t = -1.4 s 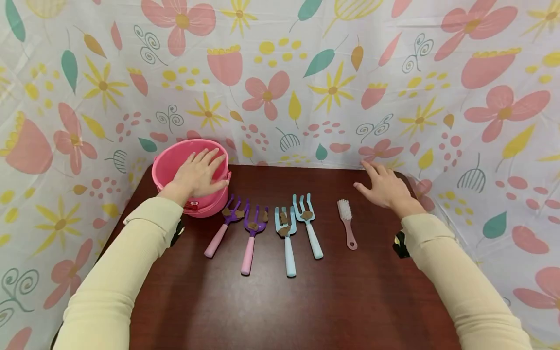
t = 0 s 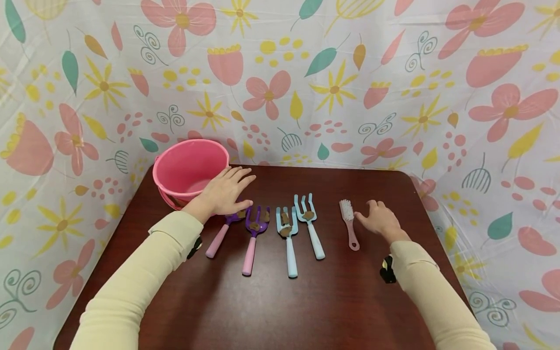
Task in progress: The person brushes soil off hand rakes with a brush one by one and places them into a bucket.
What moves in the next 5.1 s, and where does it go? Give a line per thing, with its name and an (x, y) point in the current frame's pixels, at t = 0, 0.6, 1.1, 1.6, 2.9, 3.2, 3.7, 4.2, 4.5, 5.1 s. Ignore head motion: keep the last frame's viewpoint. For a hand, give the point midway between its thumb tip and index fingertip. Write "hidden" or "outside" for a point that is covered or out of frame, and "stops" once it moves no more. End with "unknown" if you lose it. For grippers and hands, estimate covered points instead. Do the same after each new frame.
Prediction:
left hand: (263, 189) (268, 201) (265, 212) (259, 219) (246, 228) (243, 229) (238, 231) (236, 233) stops
right hand: (372, 209) (367, 220) (363, 227) (362, 229) (361, 234) (360, 234) (361, 233) (360, 231) stops

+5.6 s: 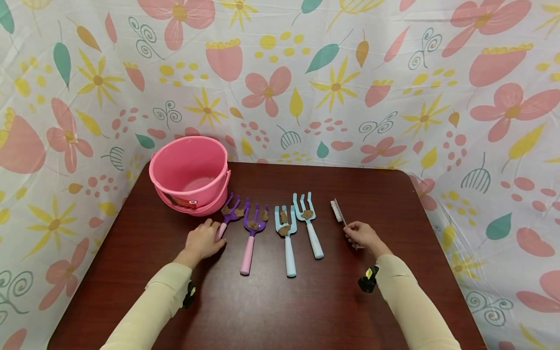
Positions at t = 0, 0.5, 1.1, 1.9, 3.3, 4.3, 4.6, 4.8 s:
purple hand rake with pink handle: (225, 224) (224, 224) (224, 223) (224, 219) (244, 219) (257, 217) (261, 216) (264, 216)
pink scrub brush: (345, 223) (344, 223) (344, 221) (345, 218) (325, 210) (299, 205) (293, 206) (290, 206)
left hand: (231, 234) (229, 234) (226, 233) (227, 227) (243, 225) (255, 224) (260, 225) (262, 226)
right hand: (354, 229) (354, 229) (355, 228) (356, 225) (339, 218) (316, 213) (311, 213) (307, 213)

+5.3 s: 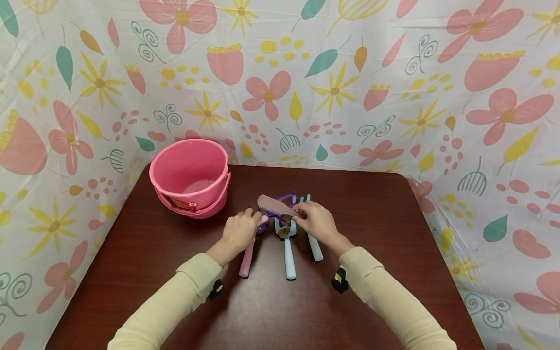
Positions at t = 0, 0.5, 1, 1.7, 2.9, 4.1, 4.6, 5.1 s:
purple hand rake with pink handle: (267, 217) (267, 216) (266, 215) (264, 215) (259, 212) (261, 210) (259, 209) (256, 208)
pink scrub brush: (283, 208) (286, 207) (290, 207) (295, 204) (295, 200) (295, 198) (301, 193) (300, 192)
left hand: (265, 225) (266, 223) (266, 222) (263, 225) (257, 220) (259, 218) (256, 216) (254, 218)
right hand: (302, 215) (305, 214) (309, 212) (314, 210) (314, 206) (313, 203) (319, 198) (317, 198)

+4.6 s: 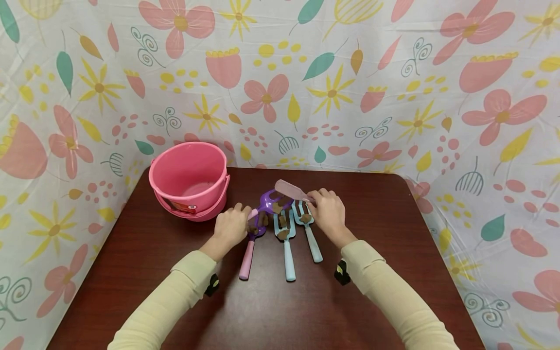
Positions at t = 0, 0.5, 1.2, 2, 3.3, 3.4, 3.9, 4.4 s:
pink scrub brush: (299, 194) (298, 193) (289, 200) (296, 193) (291, 194) stops
right hand: (318, 199) (316, 199) (306, 205) (314, 198) (309, 199) (307, 199) (306, 201) (308, 204)

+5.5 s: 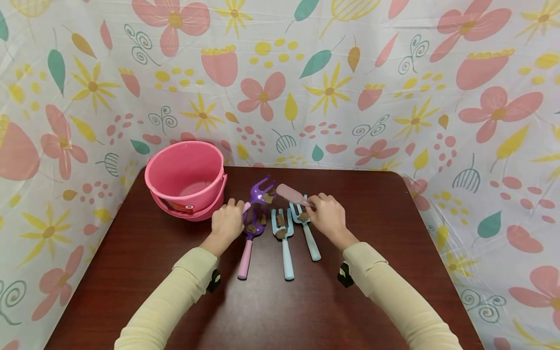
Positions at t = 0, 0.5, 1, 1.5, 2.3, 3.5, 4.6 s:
pink scrub brush: (299, 198) (292, 197) (282, 201) (285, 203) (291, 204) (304, 195) (284, 202)
right hand: (317, 204) (311, 202) (299, 206) (303, 207) (310, 207) (321, 199) (301, 208)

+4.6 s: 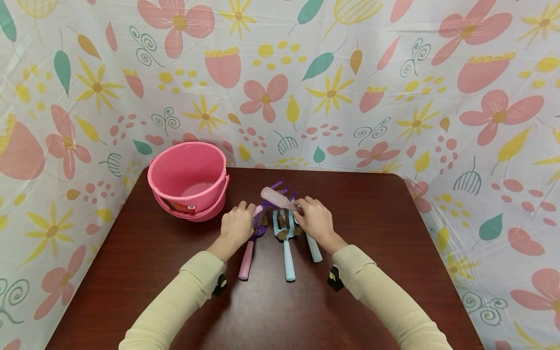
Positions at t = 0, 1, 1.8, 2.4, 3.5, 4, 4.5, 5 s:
pink scrub brush: (286, 203) (300, 197) (311, 193) (314, 193) (310, 193) (303, 194) (292, 195) (289, 198)
left hand: (260, 216) (261, 217) (259, 218) (262, 216) (270, 216) (277, 215) stops
right hand: (303, 209) (317, 202) (328, 198) (330, 199) (326, 199) (320, 200) (310, 202) (306, 204)

